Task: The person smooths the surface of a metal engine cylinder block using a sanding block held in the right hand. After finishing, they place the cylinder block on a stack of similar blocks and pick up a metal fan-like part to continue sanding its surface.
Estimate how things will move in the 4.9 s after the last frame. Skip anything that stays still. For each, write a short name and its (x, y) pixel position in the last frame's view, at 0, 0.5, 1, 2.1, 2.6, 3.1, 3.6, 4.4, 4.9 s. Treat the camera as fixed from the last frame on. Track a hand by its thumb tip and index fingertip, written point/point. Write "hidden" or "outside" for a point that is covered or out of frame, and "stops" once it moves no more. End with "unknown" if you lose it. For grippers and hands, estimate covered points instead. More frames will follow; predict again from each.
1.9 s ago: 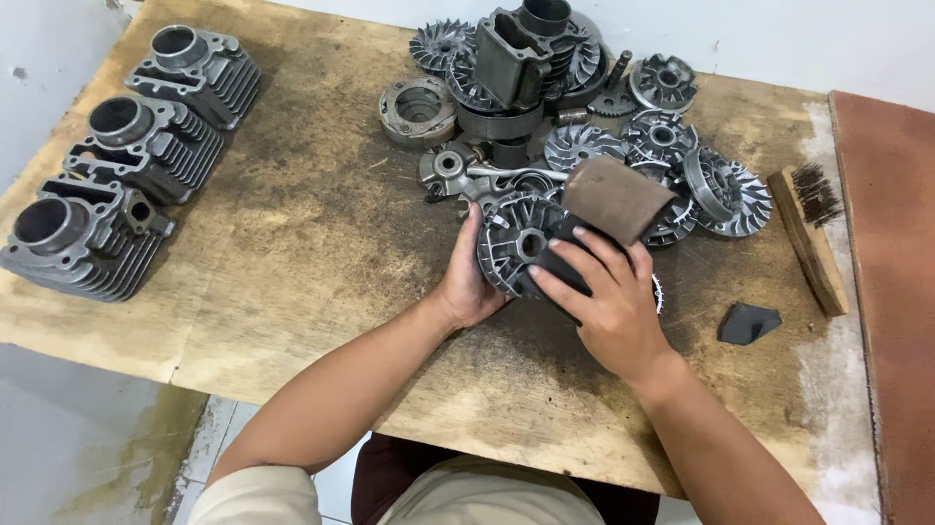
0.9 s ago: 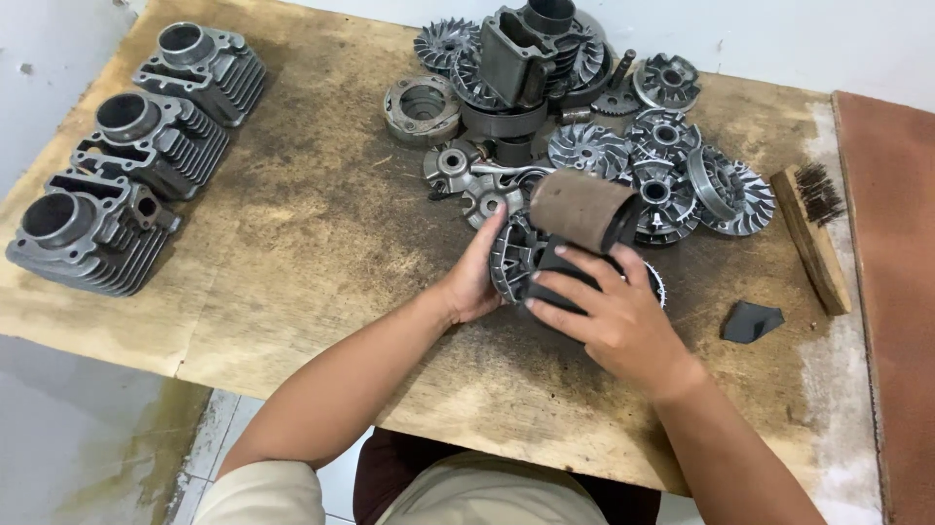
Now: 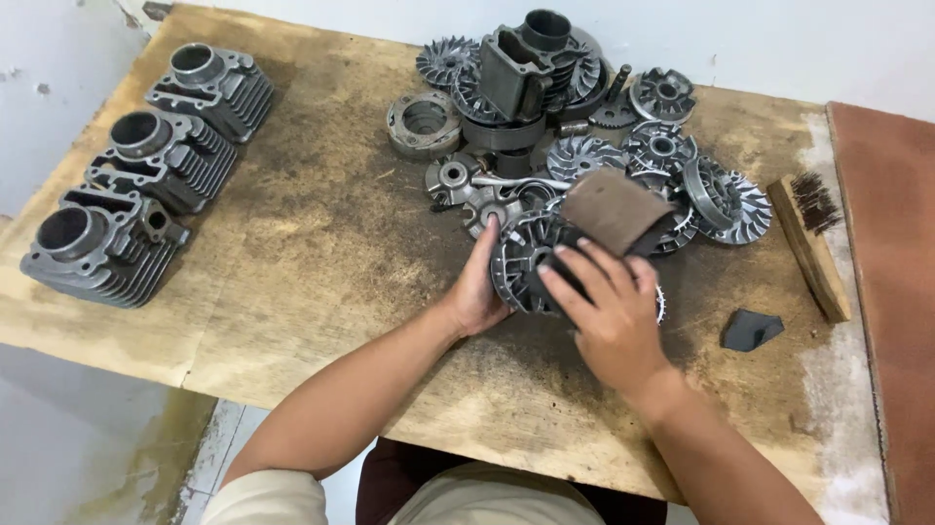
round ribbed metal variator pulley: (536, 262) (525, 253) (533, 255) (534, 251) (533, 252) (531, 270) (531, 264) (533, 263) (540, 282)
curled black and brown sandpaper sheet: (602, 233) (586, 233) (594, 227) (592, 238) (612, 236) (628, 256) (621, 256) (701, 213) (660, 215)
left hand: (486, 207)/(549, 222) (489, 220)/(545, 225) (492, 227)/(543, 229) (494, 227)/(547, 234) (491, 225)/(550, 227) (495, 232)/(543, 231) (494, 236)/(540, 233) (488, 219)/(539, 225) (504, 228)/(558, 240)
right hand: (574, 288)/(539, 266) (550, 300)/(512, 275) (558, 287)/(523, 257) (552, 300)/(529, 268) (560, 287)/(531, 254) (566, 287)/(538, 251) (559, 293)/(525, 262) (642, 252)/(625, 224) (610, 289)/(576, 267)

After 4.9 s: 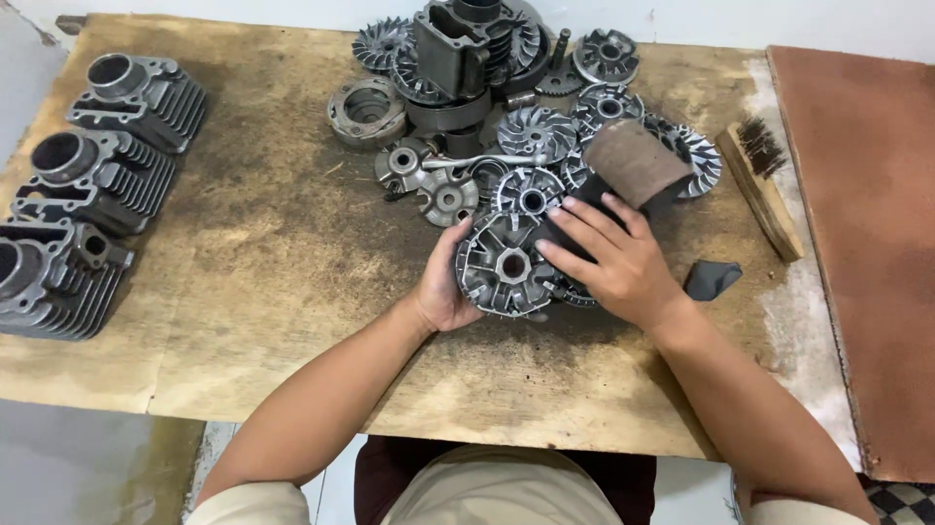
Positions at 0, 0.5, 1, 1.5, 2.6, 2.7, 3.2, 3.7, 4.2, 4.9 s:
curled black and brown sandpaper sheet: (617, 184) (622, 198) (644, 213) (654, 233) (648, 241) (646, 245) (648, 260) (648, 264) (634, 273) (640, 274)
left hand: (463, 215)/(521, 221) (474, 222)/(529, 232) (463, 214)/(526, 224) (454, 209)/(517, 218) (457, 221)/(512, 221) (465, 231)/(512, 230) (469, 240)/(513, 235) (475, 235)/(521, 235) (473, 244)/(516, 245) (478, 244)/(519, 222)
right hand: (575, 265)/(540, 247) (577, 258)/(533, 249) (582, 258)/(544, 237) (584, 283)/(547, 234) (575, 293)/(540, 245) (571, 295)/(536, 245) (563, 298)/(540, 241) (560, 293)/(543, 234) (550, 311)/(535, 243) (553, 304)/(543, 236)

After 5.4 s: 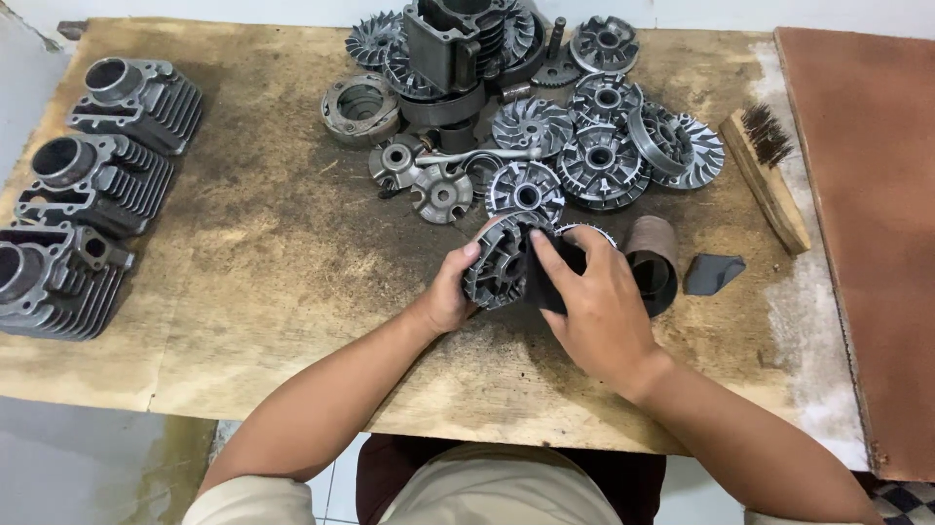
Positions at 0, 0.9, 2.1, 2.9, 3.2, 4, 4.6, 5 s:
left hand: (470, 240)/(514, 215) (466, 248)/(511, 225) (457, 239)/(507, 232) (453, 241)/(500, 237) (450, 234)/(497, 228) (450, 231)/(495, 213) (472, 255)/(516, 199) (467, 251)/(513, 206)
right hand: (545, 304)/(533, 232) (547, 303)/(534, 236) (544, 303)/(534, 231) (545, 314)/(527, 239) (542, 320)/(523, 245) (522, 304)/(534, 234) stops

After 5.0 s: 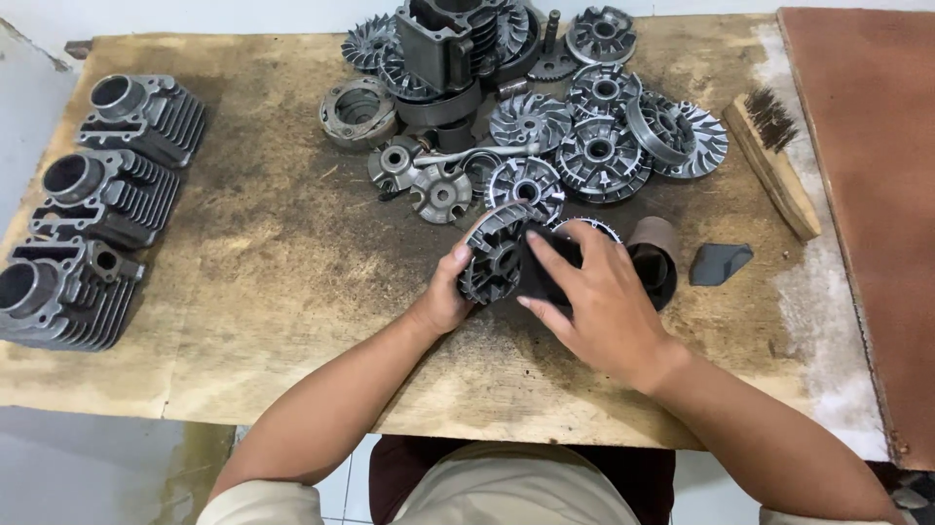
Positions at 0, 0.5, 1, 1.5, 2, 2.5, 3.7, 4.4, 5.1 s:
round ribbed metal variator pulley: (498, 255) (498, 256) (500, 255) (500, 257) (501, 257) (481, 232) (498, 247) (491, 248) (501, 257)
curled black and brown sandpaper sheet: (634, 265) (634, 265) (635, 263) (637, 264) (638, 262) (653, 266) (637, 269) (630, 264) (637, 271)
left hand: (465, 252)/(511, 204) (460, 250)/(501, 219) (458, 246)/(500, 226) (471, 249)/(511, 207) (471, 253)/(514, 208) (414, 206)/(477, 191) (448, 239)/(499, 216) (444, 240)/(491, 221) (475, 263)/(516, 202)
right hand: (526, 303)/(530, 235) (525, 311)/(523, 244) (528, 311)/(524, 243) (526, 304)/(528, 238) (535, 292)/(536, 241) (528, 291)/(548, 219) (525, 303)/(533, 235) (525, 308)/(525, 243) (525, 303)/(535, 237)

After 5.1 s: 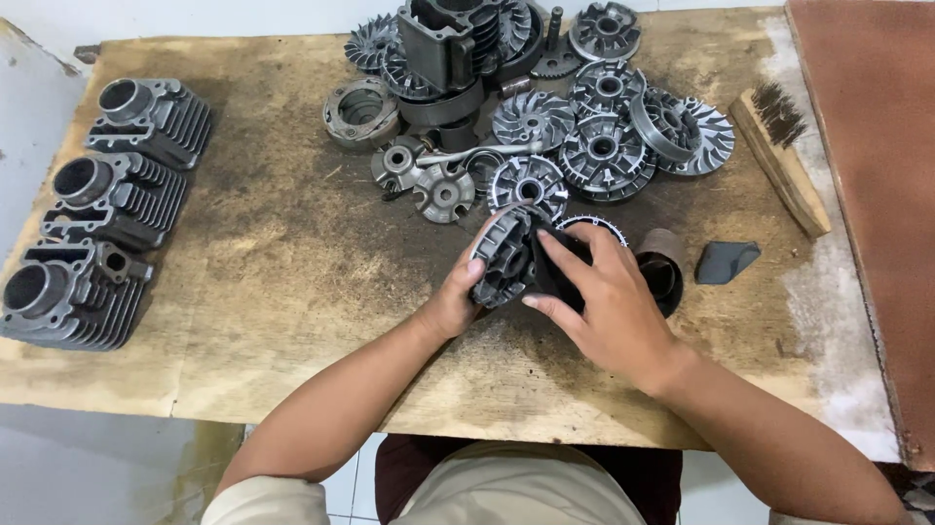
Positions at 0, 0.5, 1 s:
left hand: (479, 265)/(520, 203) (491, 280)/(534, 203) (491, 276)/(533, 204)

